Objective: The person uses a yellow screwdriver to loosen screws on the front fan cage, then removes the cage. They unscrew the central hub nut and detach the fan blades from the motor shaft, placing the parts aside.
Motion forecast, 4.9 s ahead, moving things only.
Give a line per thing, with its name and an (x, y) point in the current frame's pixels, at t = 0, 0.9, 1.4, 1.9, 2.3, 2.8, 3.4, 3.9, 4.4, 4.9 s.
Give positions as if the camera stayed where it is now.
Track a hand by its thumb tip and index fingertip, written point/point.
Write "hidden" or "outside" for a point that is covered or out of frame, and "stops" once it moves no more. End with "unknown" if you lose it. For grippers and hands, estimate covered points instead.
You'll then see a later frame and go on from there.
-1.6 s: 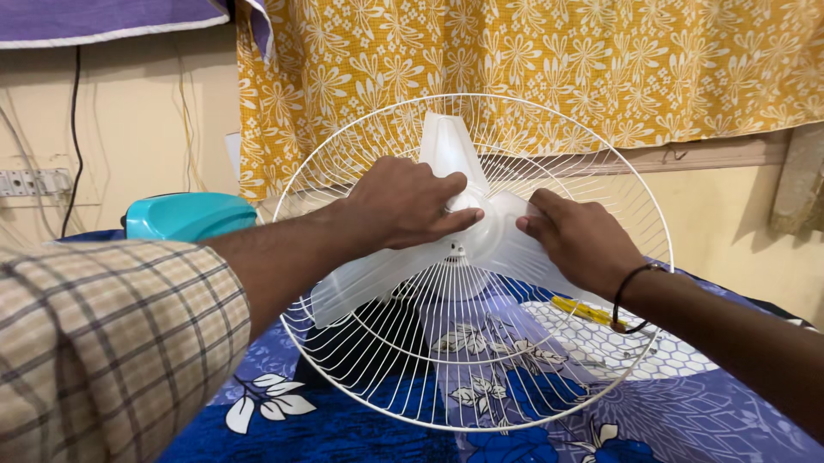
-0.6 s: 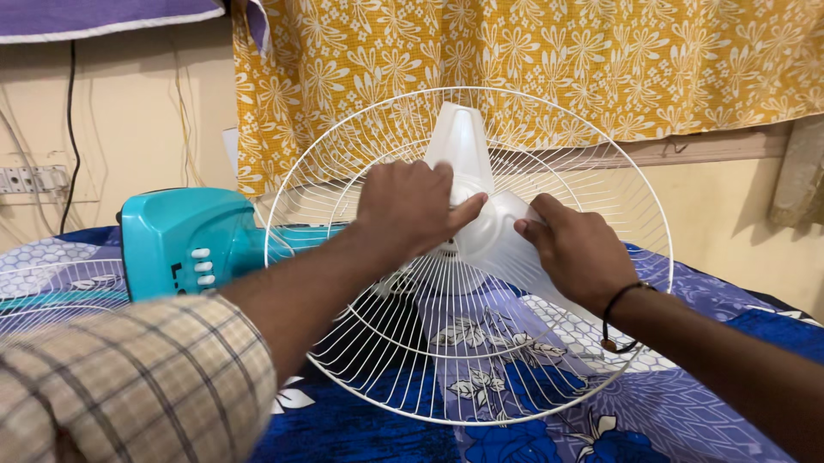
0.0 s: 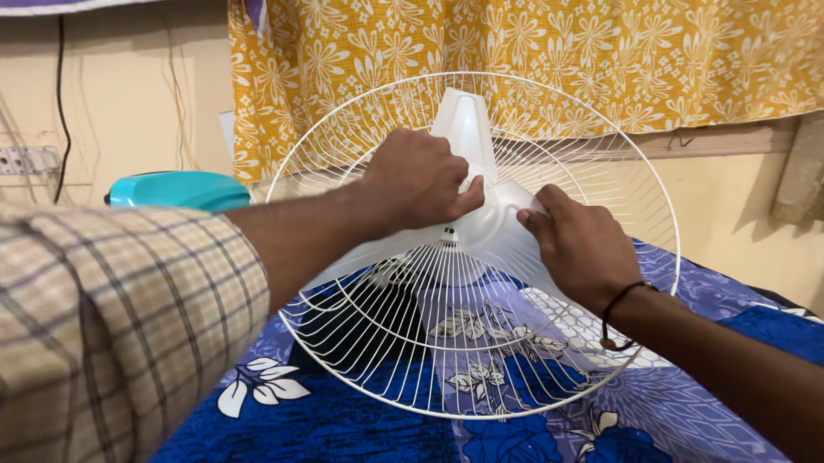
white plastic hub nut: (458, 183) (457, 181) (443, 191) (442, 191) (443, 189) (445, 186) (455, 174) (462, 177) (463, 181) (451, 187)
left hand: (479, 186)/(434, 190) (478, 193)/(428, 187) (416, 191)/(392, 192) (415, 194)/(390, 199) (410, 209)/(386, 209) (418, 225)/(387, 222) (487, 171)/(427, 194) (483, 183)/(427, 190) (474, 194)/(428, 184) (443, 189)/(396, 187)
right hand: (520, 213)/(542, 215) (519, 217)/(541, 215) (444, 215)/(465, 176) (435, 210)/(473, 185) (433, 178)/(478, 192) (449, 161)/(486, 188) (552, 198)/(558, 177) (553, 211)/(553, 192) (549, 204)/(543, 178) (536, 198)/(530, 150)

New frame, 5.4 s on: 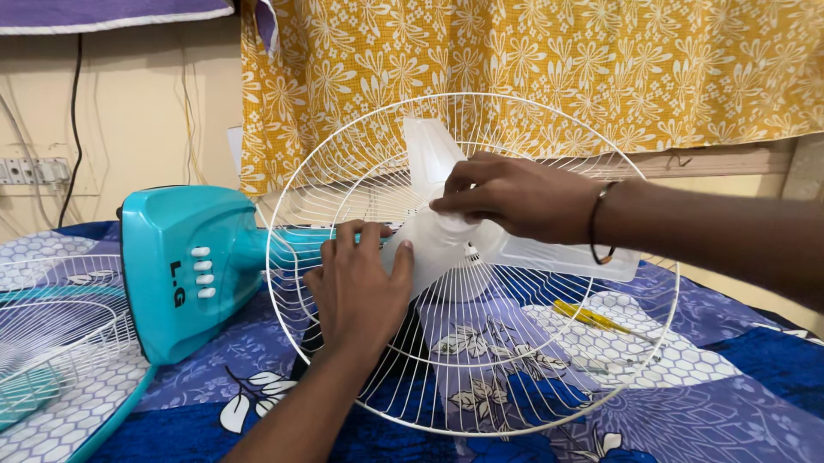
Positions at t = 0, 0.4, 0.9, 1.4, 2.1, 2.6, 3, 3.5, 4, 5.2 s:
left hand: (407, 249)/(386, 237) (407, 251)/(381, 246) (423, 264)/(387, 270) (423, 260)/(391, 267) (418, 260)/(388, 260) (422, 257)/(390, 266) stops
right hand: (468, 218)/(433, 208) (461, 221)/(443, 206) (441, 217)/(469, 208) (486, 204)/(457, 164) (485, 217)/(442, 213) (447, 216)/(458, 203) (455, 211)/(454, 169) (485, 218)/(437, 227) (440, 206)/(452, 196) (443, 211)/(450, 198)

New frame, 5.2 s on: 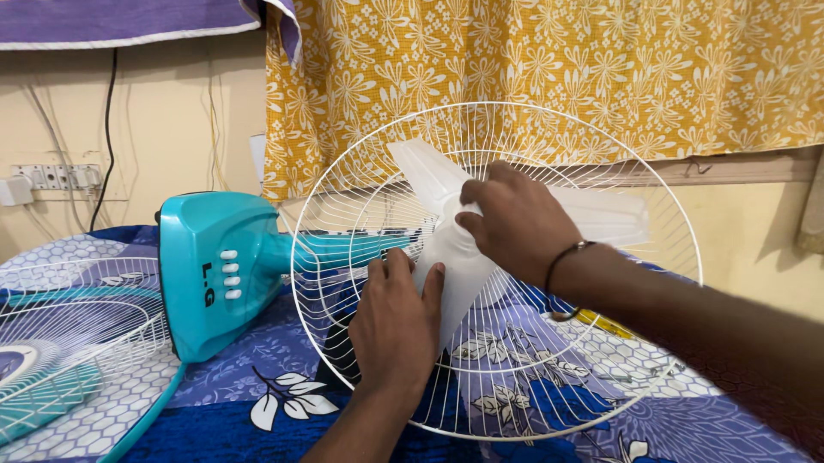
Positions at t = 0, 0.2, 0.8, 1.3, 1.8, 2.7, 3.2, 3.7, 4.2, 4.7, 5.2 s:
white plastic hub nut: (466, 213) (468, 213) (472, 219) (472, 217) (474, 217) (467, 216) (468, 216) (480, 221) (484, 219) stops
left hand: (440, 265)/(410, 275) (439, 267)/(409, 270) (438, 267)/(406, 271) (438, 270)/(406, 272) (436, 271)/(404, 276) (437, 269)/(405, 276) (431, 271)/(398, 276) (465, 186)/(440, 191) (486, 222)/(482, 202) (448, 204)/(436, 173) (500, 211)/(471, 202)
right hand: (462, 220)/(469, 207) (457, 219)/(479, 204) (488, 222)/(452, 215) (463, 227)/(474, 206) (497, 232)/(485, 185) (459, 226)/(463, 211) (499, 225)/(500, 182) (549, 297)/(538, 253) (553, 314)/(540, 262) stops

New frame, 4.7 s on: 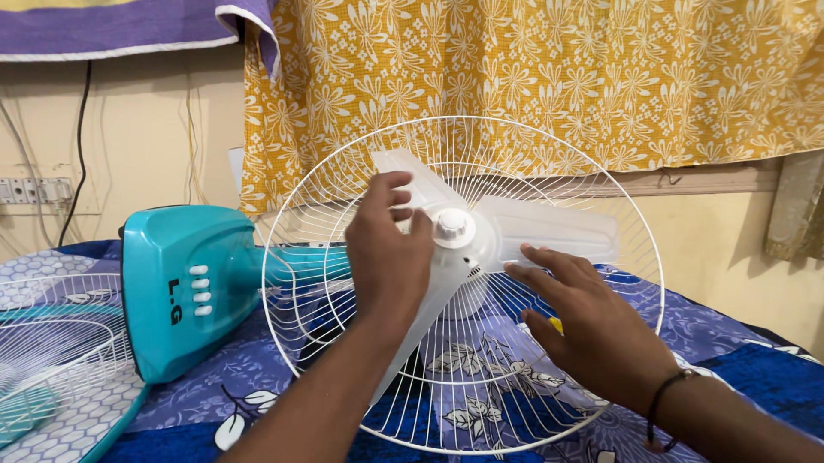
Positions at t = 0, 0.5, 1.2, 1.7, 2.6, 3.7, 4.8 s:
left hand: (420, 213)/(408, 183) (471, 219)/(444, 210) (464, 237)/(457, 171) (476, 206)/(443, 220) (416, 190)/(383, 173) (453, 229)/(456, 197) (458, 238)/(481, 217)

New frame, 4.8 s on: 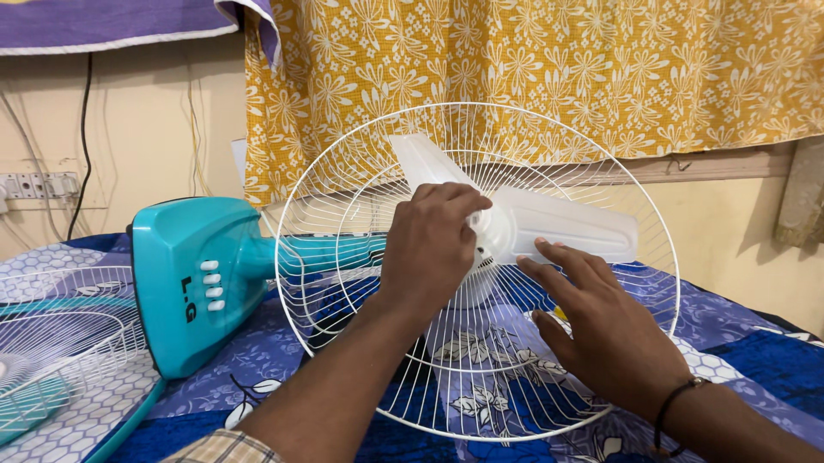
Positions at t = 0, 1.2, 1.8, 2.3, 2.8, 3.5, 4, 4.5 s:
left hand: (464, 228)/(487, 206) (468, 232)/(493, 195) (409, 243)/(389, 223) (408, 246)/(391, 230) (407, 247)/(392, 234) (408, 246)/(399, 238) (411, 242)/(397, 224) (409, 240)/(398, 226)
right hand: (533, 319)/(521, 258) (534, 323)/(523, 259) (508, 200)/(452, 190) (461, 218)/(467, 200) (472, 206)/(475, 161) (460, 224)/(457, 204) (451, 218)/(496, 201) (504, 223)/(439, 225)

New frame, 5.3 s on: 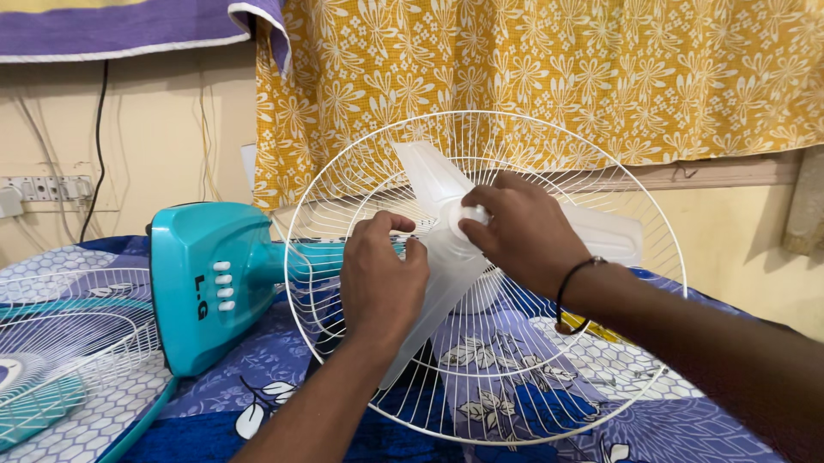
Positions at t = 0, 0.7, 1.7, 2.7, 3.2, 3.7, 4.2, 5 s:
white plastic hub nut: (472, 216) (515, 216) (474, 219) (647, 261) (660, 332) (613, 341) (607, 338) (607, 338)
left hand: (414, 243)/(405, 233) (416, 242)/(408, 231) (461, 220)/(452, 220) (533, 230)/(528, 232) (543, 248)/(542, 229) (496, 250)/(485, 221) (436, 243)/(411, 213) (445, 230)/(405, 199)
right hand: (463, 226)/(469, 209) (526, 212)/(519, 207) (539, 253)/(533, 235) (685, 274)/(673, 271) (678, 345)/(680, 343) (639, 362)/(634, 347) (672, 245)/(663, 245) (481, 259)/(485, 199)

